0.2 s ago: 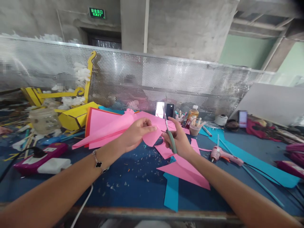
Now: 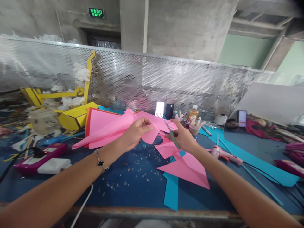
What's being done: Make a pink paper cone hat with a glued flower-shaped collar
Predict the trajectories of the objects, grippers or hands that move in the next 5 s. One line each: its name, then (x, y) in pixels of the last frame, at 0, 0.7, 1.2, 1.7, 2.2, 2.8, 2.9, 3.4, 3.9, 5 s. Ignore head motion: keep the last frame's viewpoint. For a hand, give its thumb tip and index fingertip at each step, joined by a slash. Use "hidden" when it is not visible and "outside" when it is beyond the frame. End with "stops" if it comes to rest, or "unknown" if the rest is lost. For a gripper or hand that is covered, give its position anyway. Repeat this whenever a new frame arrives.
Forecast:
green-handled scissors: (172, 135) (171, 143) hidden hidden hidden hidden hidden hidden hidden hidden
pink paper flower cutout: (150, 134) (149, 135) (155, 147) (162, 137) (160, 142) stops
pink paper cone: (110, 130) (110, 130) (110, 130) (112, 128) (104, 117) (137, 115) (138, 114) (122, 114) (133, 116) (127, 117)
left hand: (155, 128)/(151, 126) (151, 127)/(152, 126) (154, 139)/(157, 131) (126, 129)/(126, 116) (115, 121)/(120, 113) (137, 128)/(148, 131) (139, 129)/(149, 131) (140, 123)/(144, 122) (148, 138)/(149, 139) (135, 121)/(127, 115)
right hand: (166, 135)/(170, 122) (172, 142)/(168, 141) (163, 152)/(153, 141) (163, 141)/(168, 144) (162, 144)/(170, 148) (161, 146)/(168, 148) (161, 146)/(168, 148) (162, 145)/(170, 147) (162, 147)/(169, 148) (162, 147)/(172, 148)

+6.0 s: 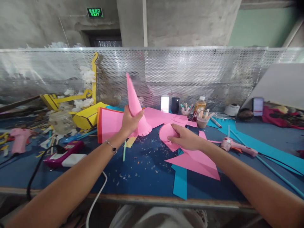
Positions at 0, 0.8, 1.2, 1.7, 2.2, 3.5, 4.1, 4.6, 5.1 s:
pink paper flower cutout: (166, 133) (170, 127) (169, 128) (171, 128) (168, 128) (169, 122) (168, 124) (166, 122) (168, 114)
left hand: (143, 112)/(135, 109) (141, 111)/(130, 103) (164, 128)/(163, 120) (163, 141)/(168, 121) (169, 133)/(173, 125) (169, 131)/(169, 115) (164, 142)/(173, 122) (155, 113)/(169, 119) (149, 107)/(161, 109)
right hand: (169, 138)/(174, 136) (166, 137)/(169, 129) (169, 137)/(166, 132) (175, 120)/(174, 124) (170, 124)/(182, 123) (172, 130)/(169, 120) (182, 117)/(183, 115) (182, 115)/(184, 114) (193, 113)/(196, 115)

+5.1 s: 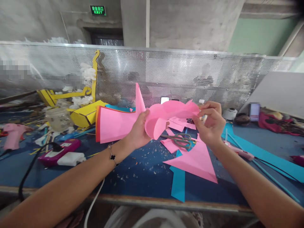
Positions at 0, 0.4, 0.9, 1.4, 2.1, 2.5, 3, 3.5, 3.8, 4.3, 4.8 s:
pink paper flower cutout: (169, 115) (166, 109) (167, 110) (165, 112) (136, 70) (142, 124) (144, 132) (142, 116) (143, 116) (142, 78) (177, 122)
pink paper cone: (140, 106) (140, 106) (140, 106) (140, 106) (140, 106) (140, 106) (140, 106) (143, 101) (143, 113) (147, 113) (147, 113)
left hand: (150, 108)/(162, 110) (141, 101)/(156, 102) (144, 103)/(152, 104) (146, 104)/(145, 108) (108, 60)/(109, 66) (126, 121)/(130, 119) (130, 134)/(133, 130) (126, 115)/(128, 111) (128, 119)/(133, 113) (121, 85)/(119, 81) (168, 132)/(176, 121)
right hand: (194, 115)/(197, 118) (194, 117)/(193, 118) (189, 113)/(193, 109) (189, 114)/(188, 110) (159, 82)/(160, 75) (157, 124)/(155, 117) (159, 134)/(155, 128) (159, 114)/(159, 110) (160, 117)/(158, 112) (167, 83)/(170, 72) (218, 110)/(185, 87)

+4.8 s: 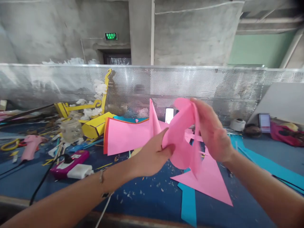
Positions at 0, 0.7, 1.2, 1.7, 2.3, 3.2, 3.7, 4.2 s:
green-handled scissors: (185, 153) (185, 153) hidden hidden hidden (187, 154) (192, 148) (183, 136)
pink paper flower cutout: (184, 136) (175, 151) (173, 151) (172, 149) (173, 151) (169, 151) (165, 145) (161, 139)
left hand: (176, 146)/(183, 134) (176, 156)/(177, 150) (170, 155)/(173, 144) (169, 144)/(171, 140) (176, 148)/(181, 147) (172, 156)/(173, 151) (174, 148)/(174, 149) (171, 141)/(170, 143)
right hand: (225, 127)/(191, 103) (178, 145)/(186, 119) (181, 150)/(175, 148) (178, 164)/(168, 148) (176, 148)/(175, 145) (189, 152)/(188, 153) (194, 150)/(194, 151) (184, 141)/(186, 139)

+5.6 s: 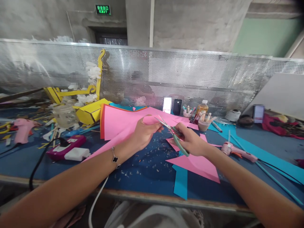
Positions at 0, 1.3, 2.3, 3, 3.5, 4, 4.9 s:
green-handled scissors: (174, 135) (176, 136) (172, 136) (177, 132) (177, 131) (181, 128) (172, 136)
pink paper flower cutout: (152, 121) (154, 123) (158, 126) (164, 129) (170, 131) (159, 122) (153, 122)
left hand: (164, 124)/(161, 122) (164, 122)/(162, 124) (161, 117)/(159, 123) (166, 128)/(159, 123) (166, 126)/(169, 135) (164, 125)/(159, 125) (164, 123)/(163, 123)
right hand: (170, 140)/(180, 136) (169, 138)/(180, 136) (163, 138)/(173, 139) (169, 132)/(174, 128) (173, 135)/(179, 129) (172, 130)/(179, 126) (165, 139)/(172, 135)

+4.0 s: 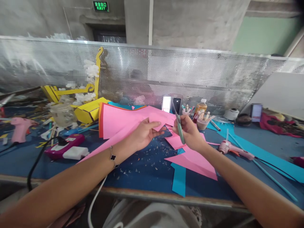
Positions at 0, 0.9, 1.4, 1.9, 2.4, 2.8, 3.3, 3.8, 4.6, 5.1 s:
green-handled scissors: (180, 127) (170, 135) (172, 136) (173, 137) stops
pink paper flower cutout: (158, 121) (152, 121) (151, 120) (153, 121) (155, 121) (155, 123) (156, 122) (157, 123) (159, 123) (157, 126)
left hand: (163, 124)/(158, 124) (162, 121)/(162, 121) (162, 120)/(161, 120) (164, 124)/(161, 126) (164, 121)/(162, 123) (164, 123)/(161, 125) (162, 121)/(158, 123) (161, 124)/(157, 126) (160, 117)/(157, 124) (162, 120)/(155, 128)
right hand: (171, 129)/(178, 124) (164, 138)/(171, 133) (165, 138)/(175, 135) (166, 139)/(174, 137) (168, 137)/(177, 135) stops

